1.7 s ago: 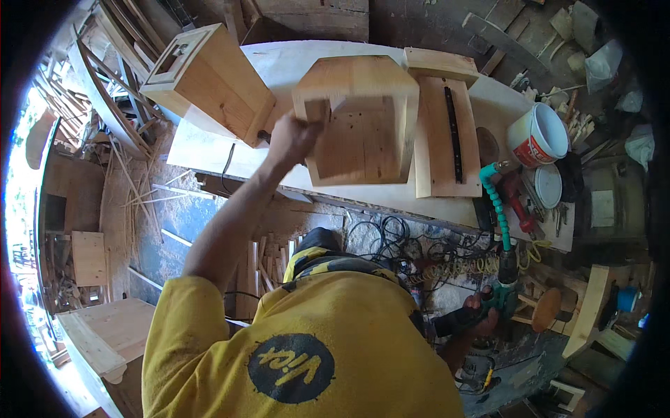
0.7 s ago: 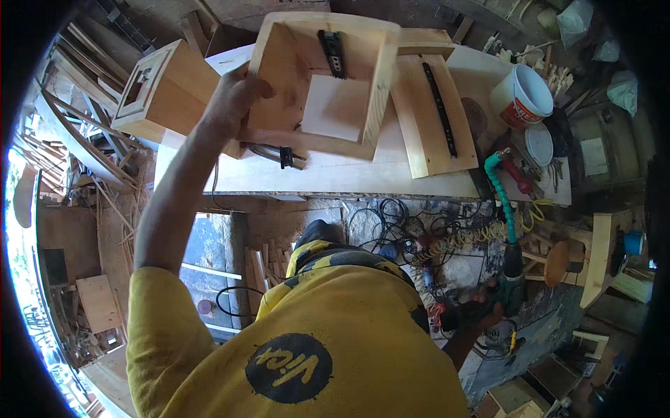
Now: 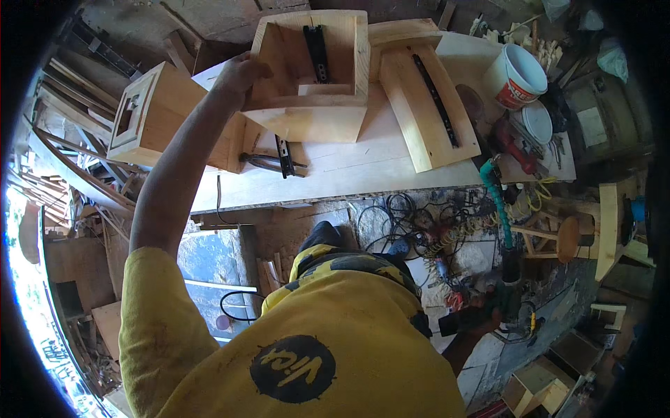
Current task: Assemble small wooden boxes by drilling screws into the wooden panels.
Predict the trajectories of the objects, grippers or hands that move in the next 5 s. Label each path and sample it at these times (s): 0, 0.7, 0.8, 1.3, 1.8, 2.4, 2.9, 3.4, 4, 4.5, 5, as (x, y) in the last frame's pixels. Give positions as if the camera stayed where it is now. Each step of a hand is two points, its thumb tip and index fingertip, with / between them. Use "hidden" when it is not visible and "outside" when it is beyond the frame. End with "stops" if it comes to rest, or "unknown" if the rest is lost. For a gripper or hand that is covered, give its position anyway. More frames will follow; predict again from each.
open-ended wooden box with a black slide rail inside: (309, 78) (309, 77) (309, 77) (309, 77) (309, 79) (323, 69) (349, 116) (352, 139) (348, 165) (346, 145) (361, 185)
teal cordless drill with flexible extension: (508, 298) (516, 294) (522, 292) (539, 274) (533, 257) (535, 264) (526, 291) (509, 325) (523, 318) (519, 322) (508, 303)
left hand: (272, 70)/(276, 61) (258, 130)/(265, 137) (322, 166)/(321, 161) (369, 213)/(368, 205) (295, 70)/(298, 70) (283, 50)/(282, 45) (334, 58)/(353, 42) (375, 194)/(401, 156) (370, 220)/(396, 197) (368, 159)/(381, 138) (424, 292)/(432, 279)
right hand: (500, 310)/(491, 291) (509, 306)/(499, 287) (512, 306)/(502, 287) (529, 299)/(520, 279) (529, 277)/(519, 257) (529, 285)/(520, 265) (518, 304)/(512, 281) (495, 342)/(498, 316) (518, 333)/(512, 313) (514, 337)/(504, 318) (502, 320)/(500, 293)

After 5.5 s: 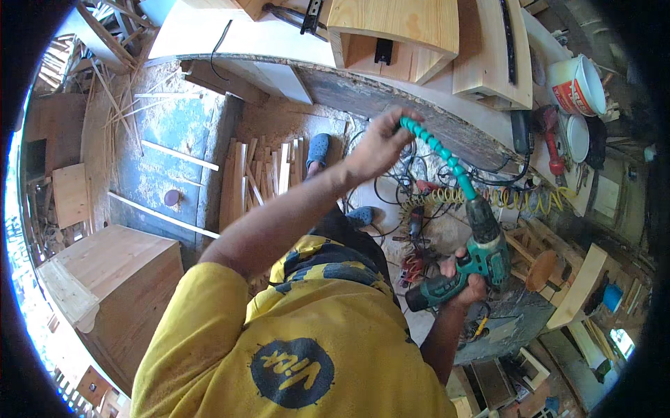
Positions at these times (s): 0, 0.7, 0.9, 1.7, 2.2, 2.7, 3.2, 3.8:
teal cordless drill with flexible extension: (486, 259) (482, 159) (482, 158) (479, 152) (482, 155) (479, 156) (479, 161) (478, 164)
left hand: (420, 133)/(423, 121) (372, 39)/(372, 38) (383, 37)/(384, 41) (371, 45)/(371, 44) (374, 43)/(372, 43) (382, 47)/(379, 48) (387, 38)/(381, 47) (386, 41)/(379, 45)
right hand: (478, 278)/(471, 244) (473, 174)/(466, 139) (471, 173)/(466, 137) (473, 169)/(467, 135) (473, 171)/(461, 139) (472, 172)/(468, 137) (470, 174)/(465, 143) (468, 175)/(463, 147)

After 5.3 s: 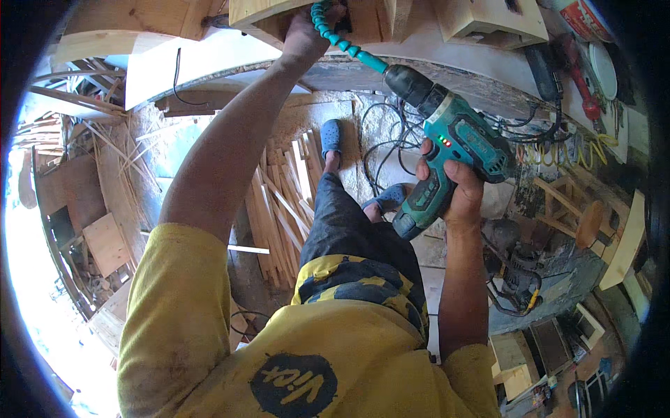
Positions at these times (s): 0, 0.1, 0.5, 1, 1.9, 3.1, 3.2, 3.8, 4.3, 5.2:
open-ended wooden box with a black slide rail inside: (325, 16) (325, 16) (325, 16) (325, 16) (325, 16) (325, 16) (325, 16) (325, 16) (325, 16) outside
teal cordless drill with flexible extension: (463, 141) (462, 141) (464, 145) (463, 146) (466, 154) (471, 176) (470, 175) (479, 237) (498, 271) (562, 242)
left hand: (336, 20)/(335, 12) (333, 18)/(335, 15) (337, 16)/(337, 10) (341, 17)/(335, 9) (328, 31)/(331, 14) (347, 34)/(342, 22) (348, 33)/(343, 22) (333, 132)/(331, 124) (236, 16)/(236, 14) outside
right hand: (453, 165)/(441, 133) (454, 165)/(441, 132) (453, 168)/(442, 136) (452, 168)/(442, 138) (450, 172)/(445, 141) (456, 195)/(456, 157) (459, 197)/(457, 158) (474, 259)/(465, 225) (486, 287)/(482, 254) (544, 268)/(535, 238)

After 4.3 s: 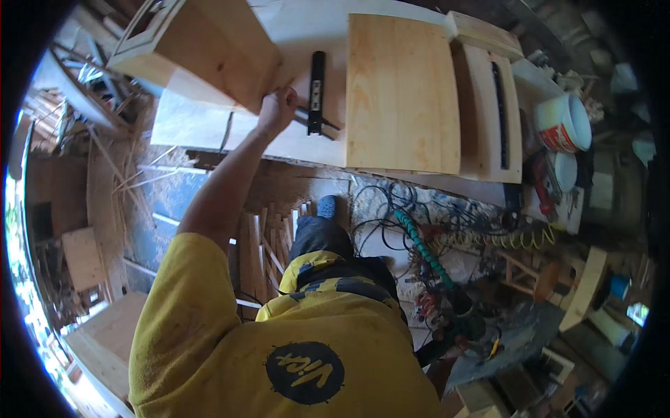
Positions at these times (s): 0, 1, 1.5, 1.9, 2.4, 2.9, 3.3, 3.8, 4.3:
open-ended wooden box with a black slide rail inside: (401, 96) (398, 92) (392, 124) (423, 205) (414, 142) (407, 107) (403, 95) (415, 100) (413, 166)
teal cordless drill with flexible extension: (468, 326) (514, 305) (517, 312) (517, 315) (492, 348) (457, 376) (470, 358) (494, 316) (495, 290)
left hand: (298, 101)/(298, 97) (392, 137)/(396, 124) (363, 140)/(359, 112) (424, 201)/(416, 164) (452, 94)/(438, 83) (441, 41)/(427, 36) (425, 74)/(418, 42) (378, 156)/(407, 128) (394, 196)/(396, 173)
right hand: (460, 337)/(456, 316) (501, 322)/(494, 304) (510, 322)/(504, 304) (509, 327)/(506, 309) (480, 359)/(484, 338) (442, 383)/(447, 363) (458, 371)/(457, 350) (490, 330)/(480, 310) (491, 304)/(485, 279)

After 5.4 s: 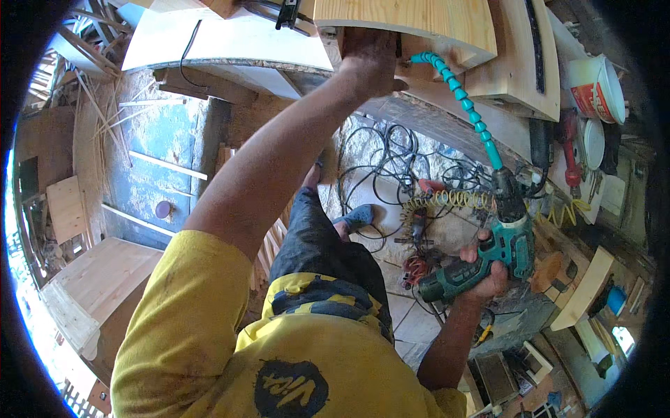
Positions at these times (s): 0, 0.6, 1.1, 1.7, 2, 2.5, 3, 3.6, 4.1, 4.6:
teal cordless drill with flexible extension: (510, 248) (508, 239) (506, 223) (507, 211) (506, 205) (512, 195) (513, 188) (513, 187) (513, 186) (510, 179)
left hand: (404, 83)/(397, 31) (403, 94)/(390, 41) (376, 121)/(375, 89) (389, 75)/(388, 46) (391, 36)/(392, 25) (372, 28)/(387, 14) (372, 29)/(375, 28) (381, 30)/(385, 10) (383, 25)/(386, 19) (364, 22)/(370, 7)
right hand: (501, 266)/(495, 227) (502, 261)/(494, 224) (501, 243)/(487, 209) (501, 229)/(490, 190) (502, 221)/(489, 184) (507, 210)/(500, 168) (503, 204)/(500, 161) (504, 203)/(500, 160) (504, 202)/(499, 161) (497, 194)/(489, 160)

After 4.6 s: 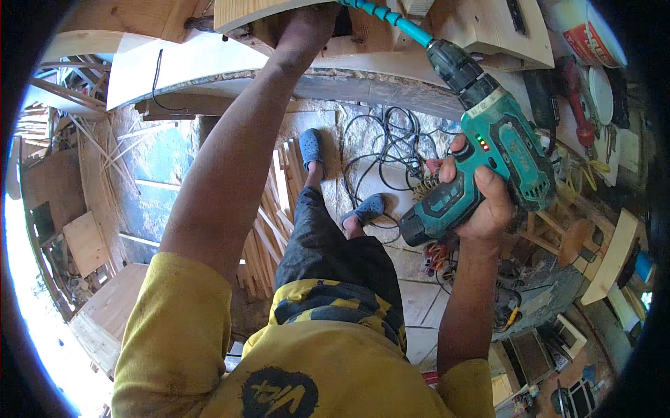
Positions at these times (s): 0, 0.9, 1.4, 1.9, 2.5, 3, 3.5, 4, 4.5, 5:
teal cordless drill with flexible extension: (502, 149) (504, 149) (501, 151) (504, 156) (505, 158) (502, 155) (501, 155) (503, 156) (492, 167) (490, 254)
left hand: (316, 9)/outside (320, 10)/outside (320, 7)/outside (333, 8)/(331, 0) (314, 5)/outside (318, 6)/outside (312, 6)/outside (332, 12)/(330, 3) (320, 14)/(321, 7) (339, 18)/(337, 14)
right hand: (487, 170)/(474, 129) (492, 167)/(474, 133) (490, 171)/(473, 132) (487, 174)/(481, 134) (486, 172)/(478, 131) (486, 173)/(476, 133) (484, 171)/(473, 131) (483, 173)/(477, 131) (471, 183)/(466, 143) (473, 274)/(471, 235)

